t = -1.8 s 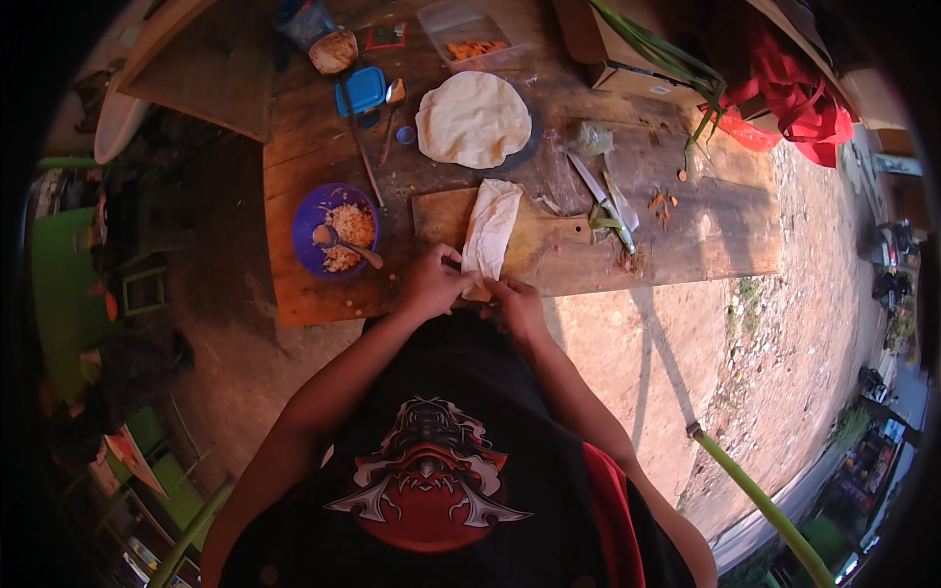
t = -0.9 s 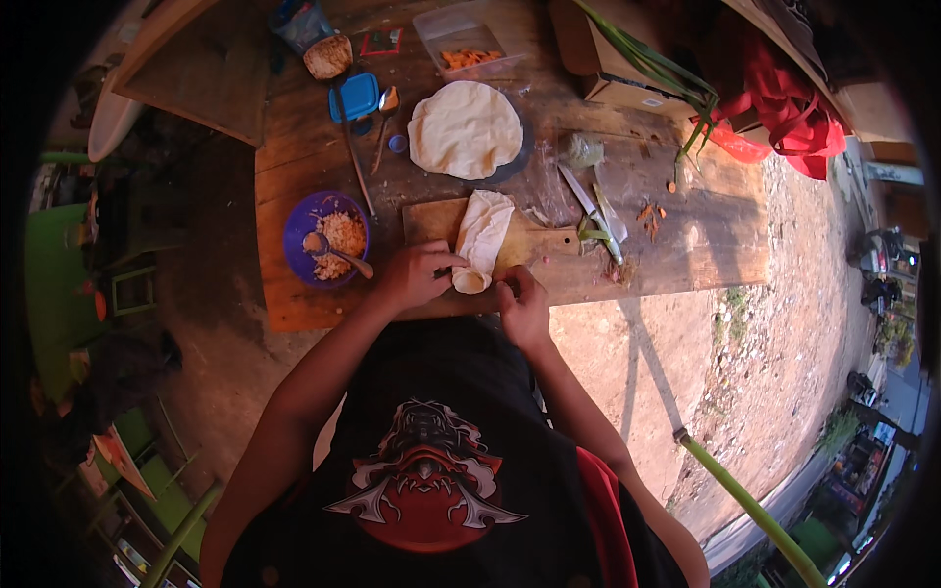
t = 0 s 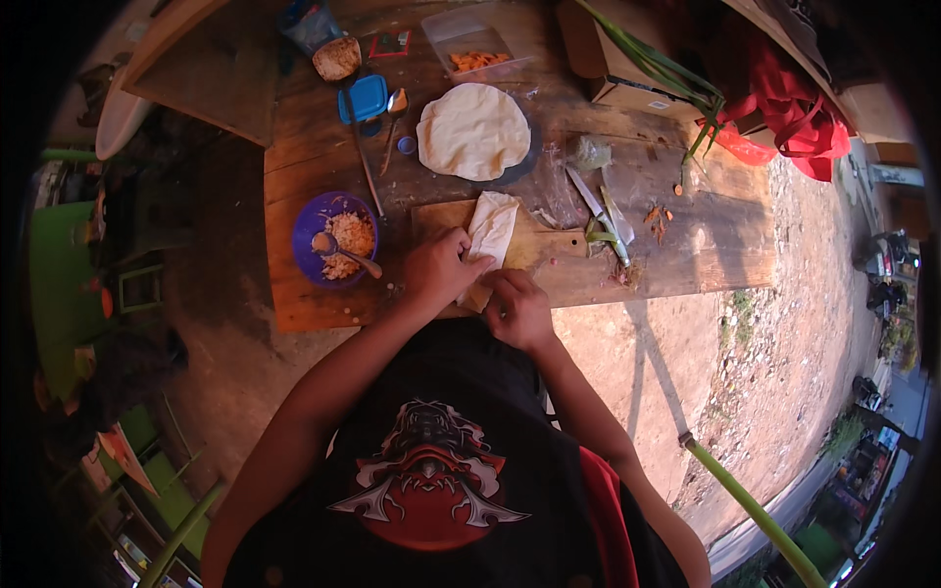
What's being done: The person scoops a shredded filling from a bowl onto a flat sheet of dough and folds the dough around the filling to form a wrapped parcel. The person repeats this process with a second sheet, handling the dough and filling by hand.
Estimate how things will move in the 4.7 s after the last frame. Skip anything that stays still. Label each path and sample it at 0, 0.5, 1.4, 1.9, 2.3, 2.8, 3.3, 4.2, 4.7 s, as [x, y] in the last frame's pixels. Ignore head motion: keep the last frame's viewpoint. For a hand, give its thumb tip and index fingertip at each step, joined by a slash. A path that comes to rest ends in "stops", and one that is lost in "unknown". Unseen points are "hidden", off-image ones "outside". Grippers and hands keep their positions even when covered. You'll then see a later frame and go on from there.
left hand: [487, 262]/[465, 249] [475, 246]/[460, 245] [472, 250]/[476, 244] [468, 249]/[476, 242] [466, 254]/[475, 250] [471, 261]/[470, 247] [481, 237]/[467, 237] [479, 236]/[480, 222] [479, 238]/[483, 221]
right hand: [496, 300]/[486, 282] [499, 290]/[498, 277] [498, 283]/[490, 252] [488, 307]/[477, 282] [489, 290]/[486, 275] [493, 250]/[502, 248] [497, 244]/[506, 250] [507, 215]/[517, 209] [512, 214]/[511, 202]

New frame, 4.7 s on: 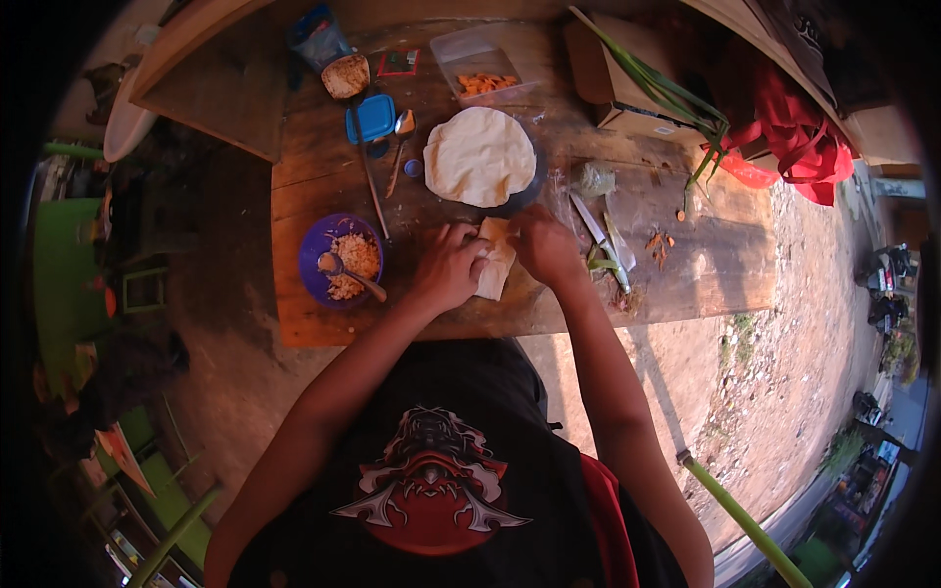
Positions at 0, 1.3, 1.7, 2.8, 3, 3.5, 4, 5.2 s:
folded dough parcel with filling: [496, 259] [484, 275] [486, 275] [486, 269] [483, 266] [498, 273] [457, 299] [401, 325]
left hand: [483, 262]/[487, 245] [469, 265]/[484, 247] [471, 269]/[483, 262] [482, 284]/[484, 268] [488, 271]/[489, 252] [490, 267]/[480, 248] [437, 283]/[449, 281] [367, 286]/[385, 279]
right hand: [516, 239]/[515, 228] [506, 284]/[500, 273] [497, 295]/[498, 268] [493, 297]/[495, 260] [497, 282]/[495, 251] [501, 277]/[496, 266] [449, 305]/[455, 289] [393, 325]/[405, 316]

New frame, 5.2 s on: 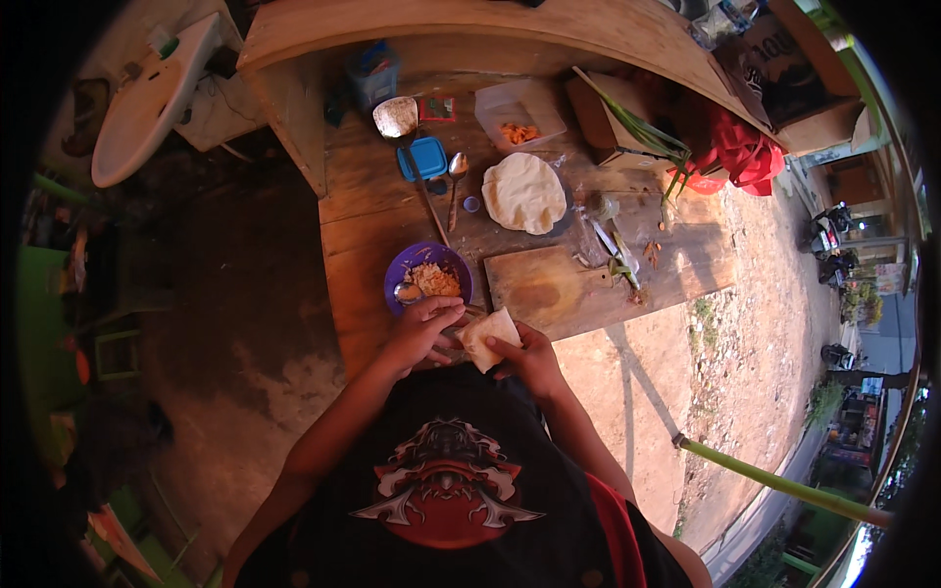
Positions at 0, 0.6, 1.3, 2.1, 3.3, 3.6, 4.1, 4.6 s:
folded dough parcel with filling: [490, 338] [539, 306] [573, 292] [590, 297] [622, 279] [636, 272] [623, 272] [622, 275]
round flat dough sheet: [523, 193] [523, 193] [523, 193] [526, 191] [578, 205] [574, 269] [542, 290] [537, 291]
left hand: [460, 306]/[459, 303] [536, 301]/[514, 288] [499, 218]/[484, 231] [501, 199]/[490, 198] [569, 191]/[535, 173] [533, 275]/[509, 255] [493, 293]/[469, 268] [527, 280]/[513, 263]
right hand: [489, 337]/[487, 332] [539, 308]/[533, 296] [572, 291]/[562, 292] [589, 295]/[581, 294] [621, 277]/[614, 275] [634, 270]/[626, 270] [623, 270]/[614, 269] [622, 275]/[614, 272]

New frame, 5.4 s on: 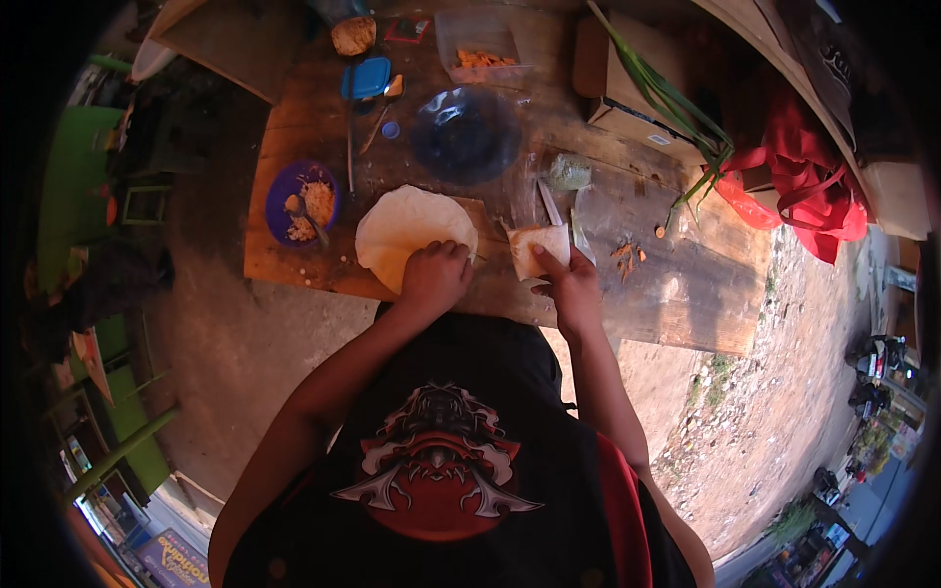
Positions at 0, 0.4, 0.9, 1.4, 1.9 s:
folded dough parcel with filling: [540, 250] [489, 142] stops
round flat dough sheet: [416, 240] [418, 236] [426, 242] [432, 244] [435, 244]
left hand: [468, 267]/[460, 261] [450, 279]/[443, 267] [398, 281]/[391, 265] [395, 256]/[388, 255] [394, 263]/[389, 271]
right hand: [537, 246]/[536, 243] [484, 137]/[489, 140] [519, 160]/[533, 165] [470, 251]/[493, 257] [484, 262]/[502, 264]

